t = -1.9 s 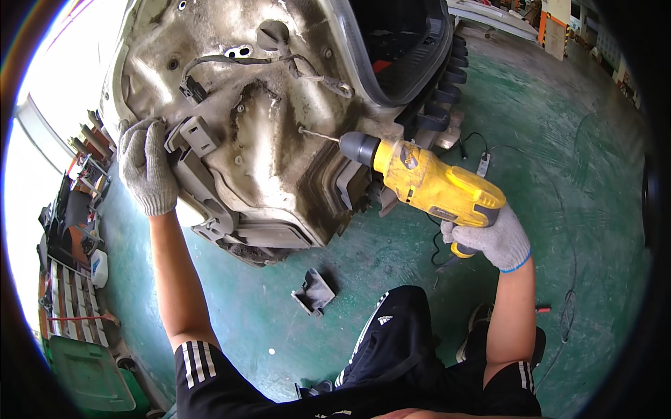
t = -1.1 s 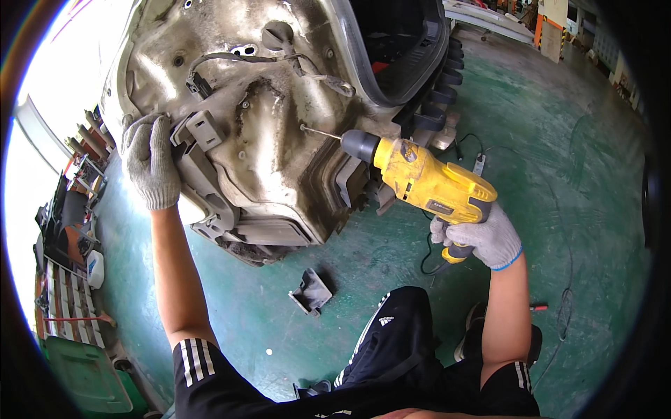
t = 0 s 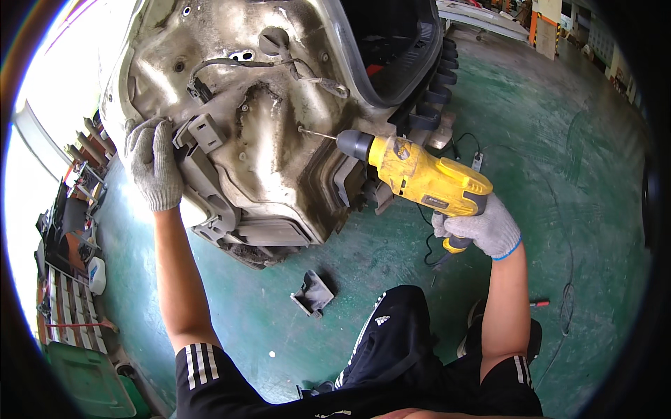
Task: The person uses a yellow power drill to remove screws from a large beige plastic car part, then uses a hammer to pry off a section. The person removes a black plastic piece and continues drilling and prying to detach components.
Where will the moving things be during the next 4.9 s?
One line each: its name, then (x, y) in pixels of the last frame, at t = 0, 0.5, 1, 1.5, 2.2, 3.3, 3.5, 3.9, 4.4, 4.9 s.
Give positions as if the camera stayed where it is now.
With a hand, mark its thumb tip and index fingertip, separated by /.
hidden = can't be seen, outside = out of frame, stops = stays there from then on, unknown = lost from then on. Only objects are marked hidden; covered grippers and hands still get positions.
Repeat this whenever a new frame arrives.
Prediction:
yellow power drill: (419, 176) (419, 177) (456, 157) (404, 162) (404, 158) (401, 154) (402, 155) (405, 156) stops
left hand: (162, 128)/(165, 121) (163, 128)/(165, 121) (167, 125)/(171, 124) (174, 123)/(171, 128) stops
right hand: (451, 227)/(438, 194) (451, 228)/(439, 191) (483, 236)/(472, 194) (437, 238)/(427, 197) (434, 237)/(426, 196) (436, 228)/(431, 185) (437, 229)/(432, 188) (442, 227)/(437, 191) (435, 228)/(434, 188) (440, 220)/(438, 181)

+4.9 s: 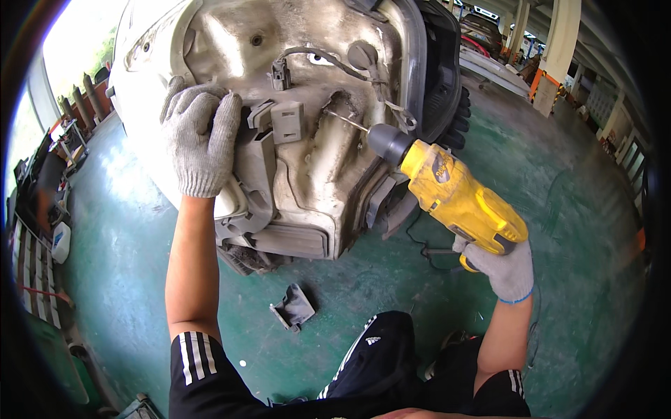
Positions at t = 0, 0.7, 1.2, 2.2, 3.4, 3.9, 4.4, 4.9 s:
yellow power drill: (451, 193) (434, 203) (450, 192) (443, 194) (443, 194) (442, 194) (439, 192) (442, 173)
right hand: (471, 249)/(470, 218) (446, 255)/(456, 224) (463, 249)/(464, 213) (459, 256)/(452, 224) (462, 245)/(458, 223) (459, 244)/(460, 219) (454, 246)/(449, 215) (454, 234)/(446, 200)

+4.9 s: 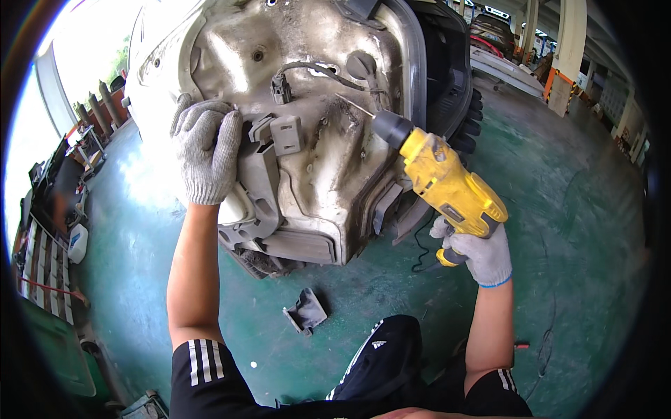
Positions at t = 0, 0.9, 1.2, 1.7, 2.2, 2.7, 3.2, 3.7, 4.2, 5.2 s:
yellow power drill: (445, 178) (443, 197) (443, 197) (445, 195) (442, 197) (443, 197) (444, 194) (443, 194) (437, 194) (461, 212)
right hand: (457, 240)/(449, 205) (464, 254)/(456, 213) (464, 254)/(456, 212) (463, 253)/(455, 213) (461, 253)/(455, 213) (462, 250)/(458, 213) (466, 248)/(461, 210) (464, 249)/(462, 213) (462, 255)/(448, 214) (480, 256)/(476, 226)

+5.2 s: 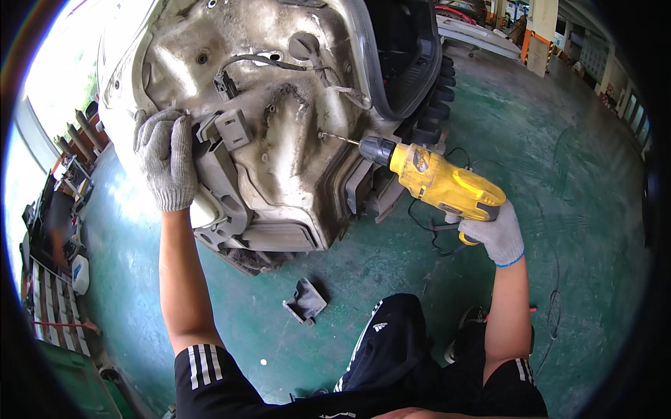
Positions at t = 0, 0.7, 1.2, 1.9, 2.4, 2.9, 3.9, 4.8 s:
yellow power drill: (439, 180) (439, 179) (433, 180) (431, 185) (427, 185) (429, 184) (431, 187) (458, 227)
right hand: (466, 224)/(458, 193) (466, 226)/(459, 191) (461, 229)/(450, 194) (457, 231)/(451, 209) (456, 228)/(459, 200) (453, 229)/(440, 203) (450, 234)/(442, 205) (482, 255)/(470, 234)

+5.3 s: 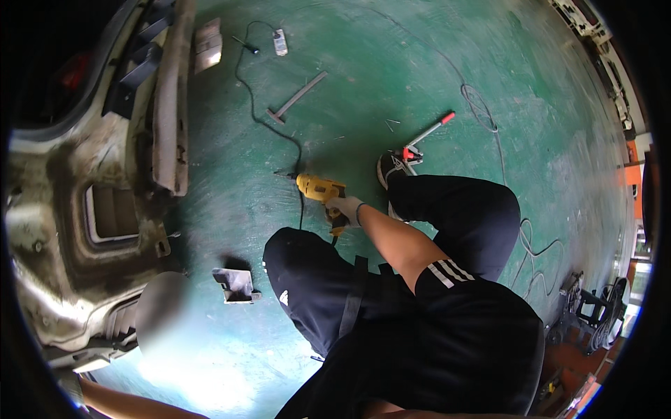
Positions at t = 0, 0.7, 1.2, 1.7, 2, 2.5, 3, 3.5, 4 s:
metal hammer: (297, 97) (297, 97) (308, 118) (198, 85) (105, 263) (102, 273) (101, 266) (65, 315) (94, 331)
right hand: (326, 202)/(327, 207) (308, 128)/(305, 110) (313, 114)/(311, 111) (209, 105)/(209, 100) (124, 246)/(138, 266) (113, 240)/(135, 268) (111, 231)/(133, 263) (69, 277)/(102, 309) (111, 300)/(137, 316)

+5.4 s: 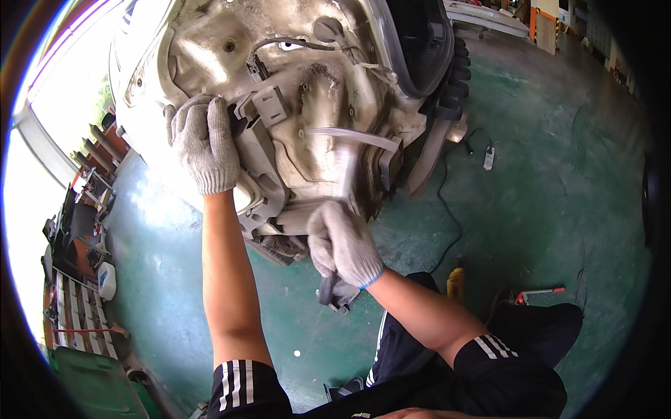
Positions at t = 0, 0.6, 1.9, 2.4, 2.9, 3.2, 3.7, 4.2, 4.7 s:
metal hammer: (344, 204) (337, 201) (357, 212) (448, 257) (415, 306) (413, 315) stops
black plastic bracket: (345, 390) (345, 390) (345, 390) (345, 390) (345, 390) (345, 390) (337, 392) (361, 315) (341, 111)
left hand: (216, 103)/(216, 100) (215, 106)/(215, 103) (212, 104)/(213, 99) (201, 93)/(195, 82) (210, 257)/(205, 236) (352, 408)/(349, 418) (350, 395)/(346, 395) (298, 338)/(282, 327) (266, 136)/(211, 105)
right hand: (332, 201)/(315, 230) (321, 197)/(312, 226) (335, 215)/(335, 236) (446, 264)/(453, 264) (410, 309)/(414, 304) (414, 315)/(415, 309) (415, 305)/(415, 298) (352, 320)/(332, 288) (389, 93)/(377, 75)

